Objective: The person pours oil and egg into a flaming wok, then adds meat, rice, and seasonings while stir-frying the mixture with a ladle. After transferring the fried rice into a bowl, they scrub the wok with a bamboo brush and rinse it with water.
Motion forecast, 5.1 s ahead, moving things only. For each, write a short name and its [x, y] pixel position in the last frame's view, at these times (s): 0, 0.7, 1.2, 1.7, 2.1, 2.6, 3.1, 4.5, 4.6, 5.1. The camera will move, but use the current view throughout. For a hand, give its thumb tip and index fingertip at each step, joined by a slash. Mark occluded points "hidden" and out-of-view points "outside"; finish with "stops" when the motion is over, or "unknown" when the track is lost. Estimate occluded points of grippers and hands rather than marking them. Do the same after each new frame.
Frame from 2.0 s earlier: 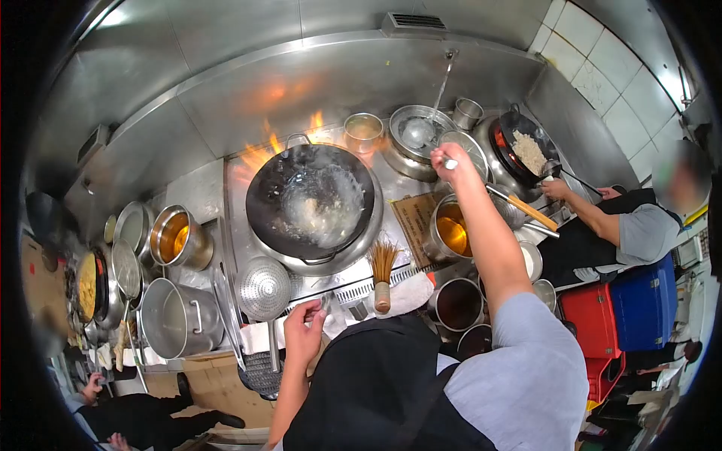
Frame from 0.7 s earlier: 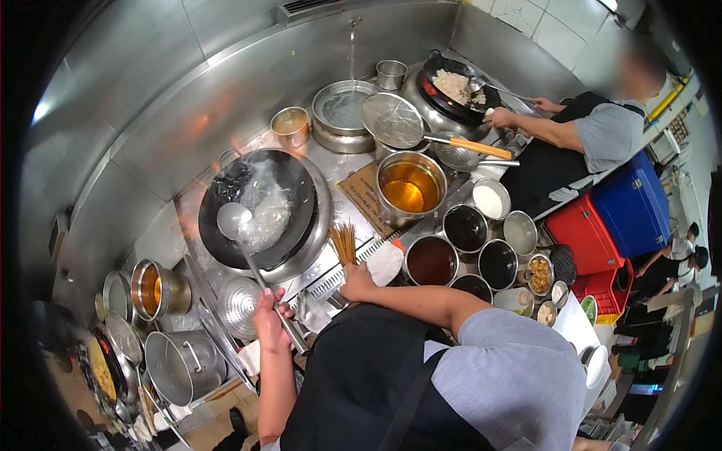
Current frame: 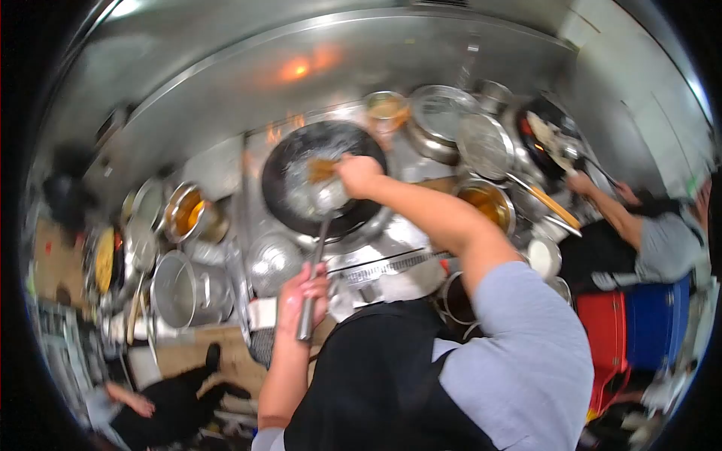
long-handled steel ladle: [318, 250] [311, 242] [293, 256] [269, 278] [249, 278] [236, 268] [226, 273] [263, 269] [268, 271] [271, 278]
bamboo wok brush: [331, 169] [330, 160] [342, 131] [330, 196] [320, 211] [319, 193] [312, 206] [289, 179] [283, 182] [286, 192]
left hand: [305, 265]/[322, 265] [298, 256]/[313, 258] [280, 309]/[268, 293] [253, 335]/[245, 322] [235, 336]/[226, 322] [240, 334]/[238, 346] [243, 334]/[244, 350] [299, 318]/[294, 322] [301, 317]/[294, 321] [303, 322]/[287, 324]
right hand: [351, 184]/[344, 174] [353, 181]/[343, 169] [358, 153]/[361, 140] [348, 195]/[345, 182] [339, 211]/[335, 203] [343, 196]/[335, 180] [339, 215]/[336, 204] [307, 193]/[304, 184] [297, 190]/[296, 178] [304, 202]/[298, 187]

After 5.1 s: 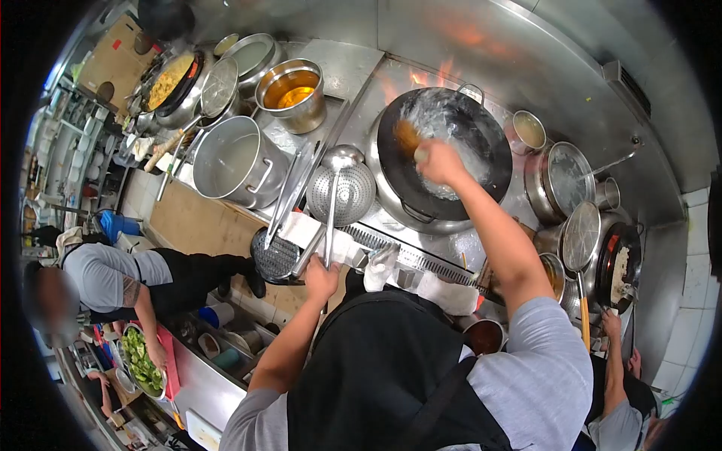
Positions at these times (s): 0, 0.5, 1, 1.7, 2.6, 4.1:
bamboo wok brush: [413, 144] [401, 161] [408, 174] [432, 156] [432, 186] [507, 192]
left hand: [334, 264]/[317, 255] [341, 275]/[332, 260] [347, 283]/[342, 269] [353, 284]/[351, 270] [353, 283]/[350, 270] [392, 275]/[392, 245]
right hand: [422, 166]/[425, 148] [412, 184]/[411, 163] [423, 189]/[424, 167] [437, 168]/[440, 154] [441, 197]/[443, 185] [515, 210]/[522, 196]

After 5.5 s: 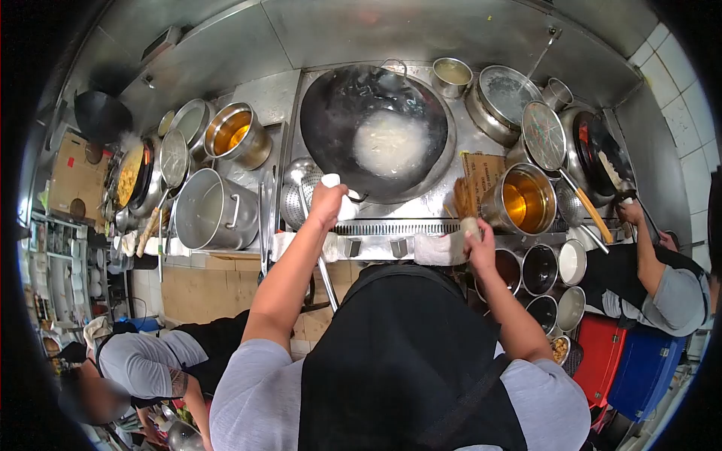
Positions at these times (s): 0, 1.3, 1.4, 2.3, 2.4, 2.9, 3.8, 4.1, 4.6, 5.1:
bamboo wok brush: [467, 211] [523, 27] [503, 22] [355, 152] [377, 149] [381, 151] [374, 128] [377, 115] [355, 137] [408, 67]
small white cloth: [341, 198] [349, 201] [362, 195] [373, 195] [371, 202] [377, 239] [376, 240] [370, 239] [371, 249] [371, 249]
left hand: [346, 190]/[346, 184] [352, 189]/[351, 182] [365, 182]/[363, 177] [374, 181]/[373, 178] [374, 185]/[370, 181] [384, 249]/[367, 229] [379, 257]/[359, 231] [374, 255]/[350, 232] [346, 272]/[326, 257] [337, 272]/[323, 257]
right hand: [466, 232]/[475, 221] [515, 48]/[532, 38] [489, 43]/[510, 32] [373, 167]/[366, 152] [393, 155]/[390, 148] [388, 145]/[386, 137] [379, 128]/[385, 124] [382, 126]/[389, 121] [369, 148]/[371, 139] [402, 98]/[415, 84]

